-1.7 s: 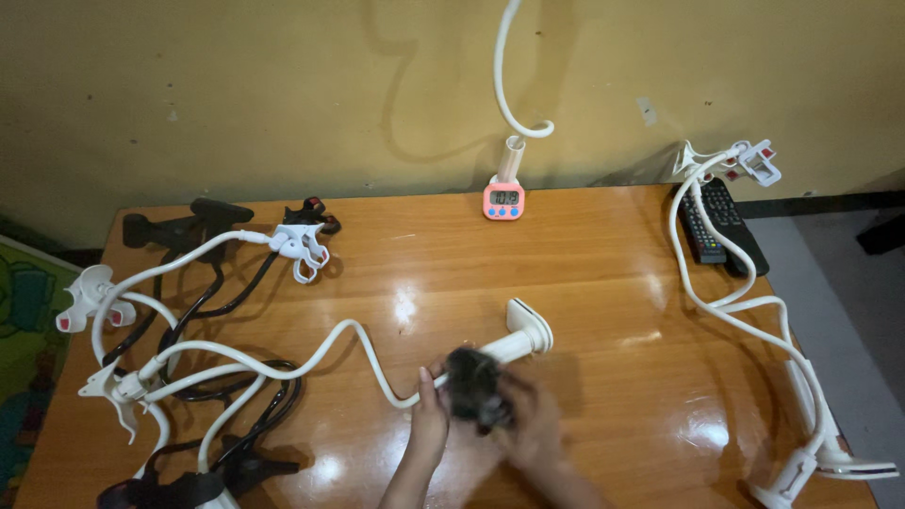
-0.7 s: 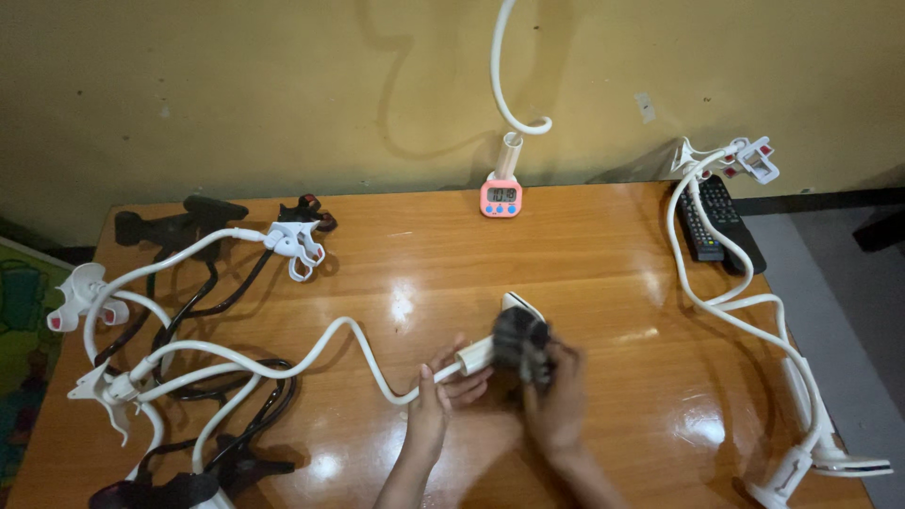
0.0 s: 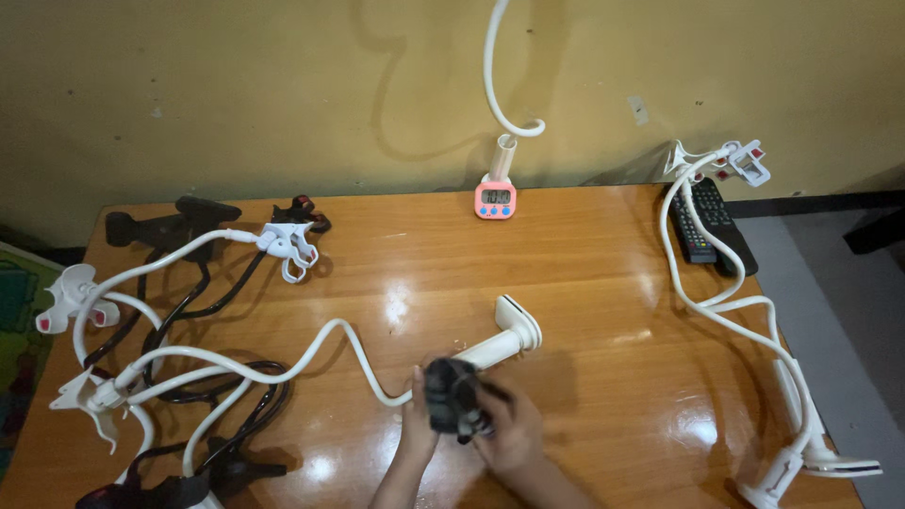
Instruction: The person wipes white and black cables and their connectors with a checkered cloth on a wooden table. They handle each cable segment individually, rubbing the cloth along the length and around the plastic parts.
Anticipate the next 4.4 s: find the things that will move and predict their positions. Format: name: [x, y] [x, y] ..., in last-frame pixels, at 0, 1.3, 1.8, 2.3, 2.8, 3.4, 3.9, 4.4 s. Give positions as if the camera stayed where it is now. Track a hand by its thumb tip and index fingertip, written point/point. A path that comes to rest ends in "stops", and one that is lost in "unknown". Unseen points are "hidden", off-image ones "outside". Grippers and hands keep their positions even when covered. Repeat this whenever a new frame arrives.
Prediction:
dark checkered cloth: [454, 397] [502, 358] [506, 353] [507, 346] [511, 344] [481, 372] [468, 379] [465, 386]
white gooseneck phone holder: [339, 322] [336, 327] [334, 331] [330, 333] [332, 335] [331, 332] [326, 336] [333, 330]
left hand: [414, 370]/[442, 361] [419, 366]/[452, 368] [423, 366]/[442, 353] [424, 362]/[457, 359] [427, 361]/[459, 370] [423, 365]/[444, 363] [420, 366]/[436, 339] [422, 368]/[441, 370]
right hand: [478, 414]/[486, 383] [509, 386]/[530, 354] [515, 382]/[533, 346] [514, 376]/[532, 339] [513, 372]/[533, 339] [492, 395]/[507, 360] [485, 403]/[494, 364] [482, 412]/[492, 371]

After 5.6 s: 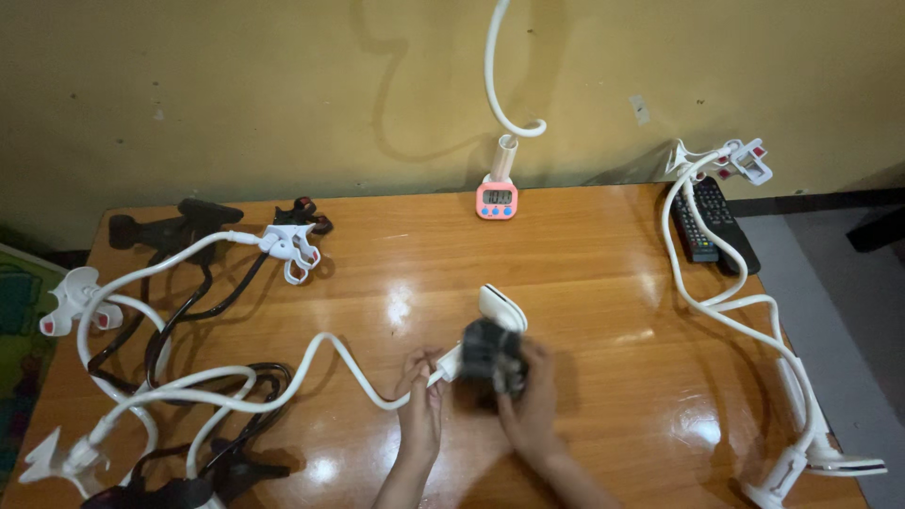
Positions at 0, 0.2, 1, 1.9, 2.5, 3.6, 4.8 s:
dark checkered cloth: [491, 356] [481, 372] [497, 346] [491, 357] [502, 347] [564, 317] [488, 375]
white gooseneck phone holder: [325, 335] [325, 335] [323, 340] [324, 342] [322, 346] [331, 339] [388, 334]
left hand: [424, 367]/[437, 363] [422, 363]/[434, 371] [420, 369]/[446, 369] [423, 366]/[444, 353] [417, 373]/[441, 360] [422, 381]/[443, 371] [458, 388]/[427, 362]
right hand: [501, 381]/[518, 346] [492, 396]/[507, 358] [501, 372]/[521, 337] [502, 386]/[517, 341] [501, 378]/[522, 342] [567, 343]/[586, 309] [508, 406]/[498, 352]

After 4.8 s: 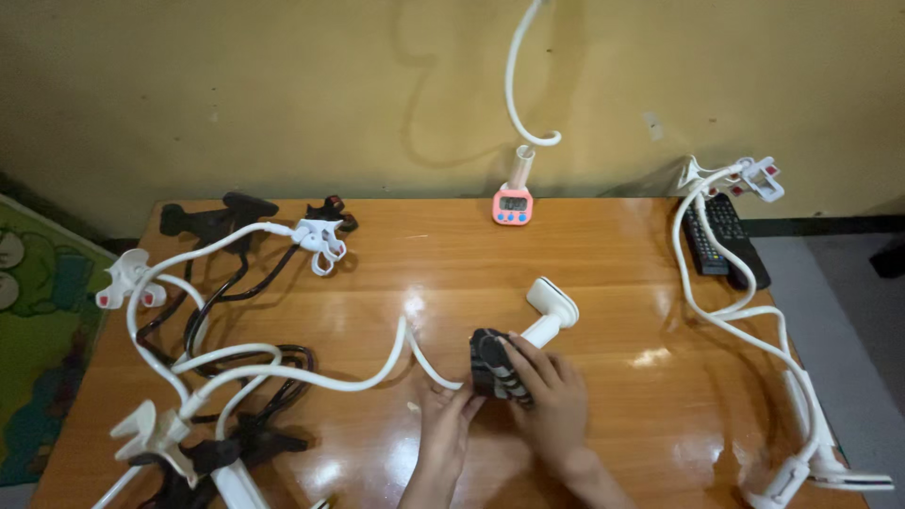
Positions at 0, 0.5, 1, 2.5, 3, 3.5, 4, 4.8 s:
dark checkered cloth: [496, 365] [519, 370] [523, 361] [494, 384] [526, 348] [534, 325] [505, 384] [525, 377]
white gooseneck phone holder: [403, 322] [454, 376] [461, 377] [430, 314] [441, 307] [441, 309] [439, 297] [444, 295]
left hand: [467, 379]/[439, 354] [466, 368]/[458, 362] [480, 365]/[464, 372] [440, 297]/[446, 326] [453, 306]/[460, 323] [455, 309]/[462, 328] [454, 309]/[460, 326] [463, 321]/[470, 338]
right hand: [514, 397]/[507, 343] [537, 395]/[530, 346] [538, 390]/[531, 339] [497, 398]/[484, 377] [508, 379]/[516, 341] [556, 343]/[547, 302] [509, 401]/[497, 381] [524, 391]/[521, 372]

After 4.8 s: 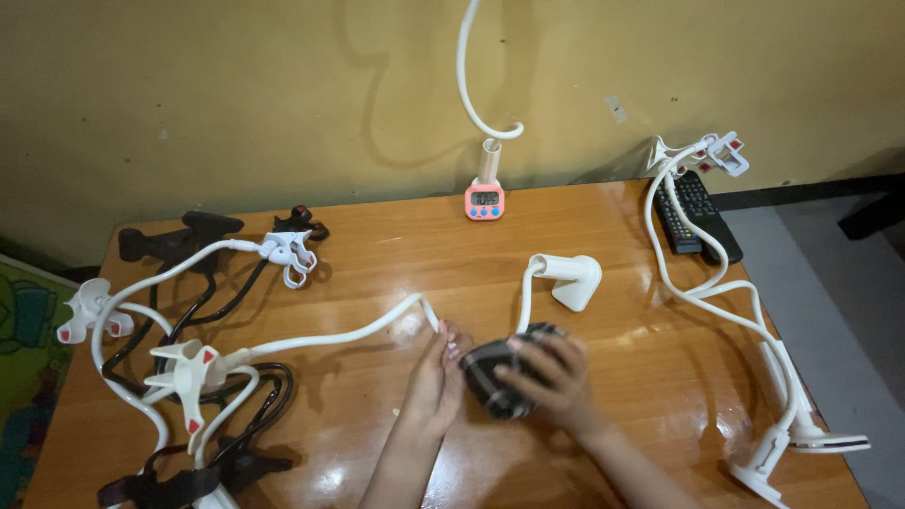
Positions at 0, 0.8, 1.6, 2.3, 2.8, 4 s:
dark checkered cloth: [506, 373] [549, 334] [493, 388] [490, 380] [523, 290] [535, 289]
white gooseneck phone holder: [420, 298] [449, 318] [454, 341] [452, 344] [462, 362] [471, 373]
left hand: [442, 322]/[450, 339] [436, 326]/[424, 299] [431, 317]/[444, 332] [426, 315]/[435, 332] [432, 331]/[443, 346] [442, 340]/[452, 357]
right hand: [508, 387]/[501, 369] [541, 324]/[546, 307] [510, 398]/[475, 382] [494, 387]/[484, 375] [525, 298]/[541, 271] [540, 317]/[546, 285]

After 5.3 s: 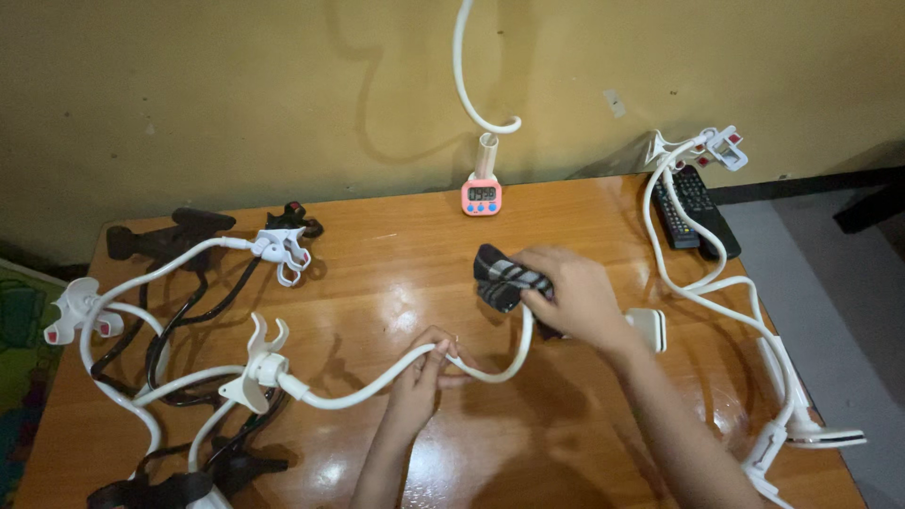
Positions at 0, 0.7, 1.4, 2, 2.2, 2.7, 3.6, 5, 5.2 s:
dark checkered cloth: [511, 281] [500, 316] [468, 382] [476, 379] [493, 347] [504, 323] [496, 349] [494, 334] [482, 343]
white gooseneck phone holder: [471, 372] [474, 378] [479, 358] [487, 340] [486, 343] [480, 357] [476, 354] [471, 358] [461, 361]
left hand: [442, 343]/[453, 357] [442, 342]/[454, 355] [430, 334]/[444, 339] [440, 344]/[463, 347] [445, 349]/[466, 350] [453, 358]/[470, 370] [451, 357]/[448, 317] [393, 380]/[376, 371] [389, 402]/[384, 375]
right hand: [523, 293]/[515, 259] [520, 329]/[511, 303] [483, 417]/[459, 366] [494, 403]/[474, 366] [505, 374]/[505, 327] [510, 353]/[515, 301] [507, 372]/[521, 323] [506, 360]/[493, 320] [509, 355]/[473, 320]

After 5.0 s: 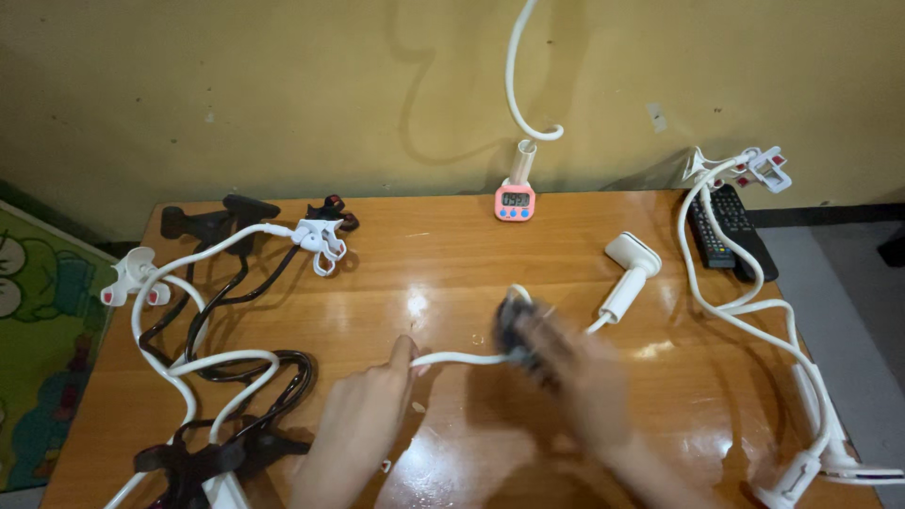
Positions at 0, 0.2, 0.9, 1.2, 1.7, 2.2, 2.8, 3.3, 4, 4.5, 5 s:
dark checkered cloth: [523, 336] [511, 343] [511, 357] [515, 342] [513, 361] [521, 347] [482, 402] [493, 387] [501, 360] [500, 373] [504, 381]
white gooseneck phone holder: [498, 358] [489, 360] [495, 364] [496, 361] [525, 316] [533, 319] [521, 332] [519, 334] [526, 327] [526, 327] [530, 317]
left hand: [420, 372]/[404, 363] [415, 394]/[411, 367] [412, 378]/[407, 385] [410, 373]/[416, 394] [431, 377]/[437, 403] [439, 395]/[451, 409] [465, 421]/[471, 429] [466, 420]/[472, 429] [433, 371]/[488, 402] [395, 365]/[466, 362] [404, 349]/[417, 364]
right hand: [533, 363]/[524, 322] [537, 359]/[504, 320] [517, 384]/[510, 343] [523, 361]/[524, 328] [518, 379]/[515, 343] [525, 372]/[522, 332] [502, 416]/[477, 379] [499, 420]/[489, 372] [512, 397]/[499, 338] [509, 406]/[499, 348] [519, 418]/[524, 356]

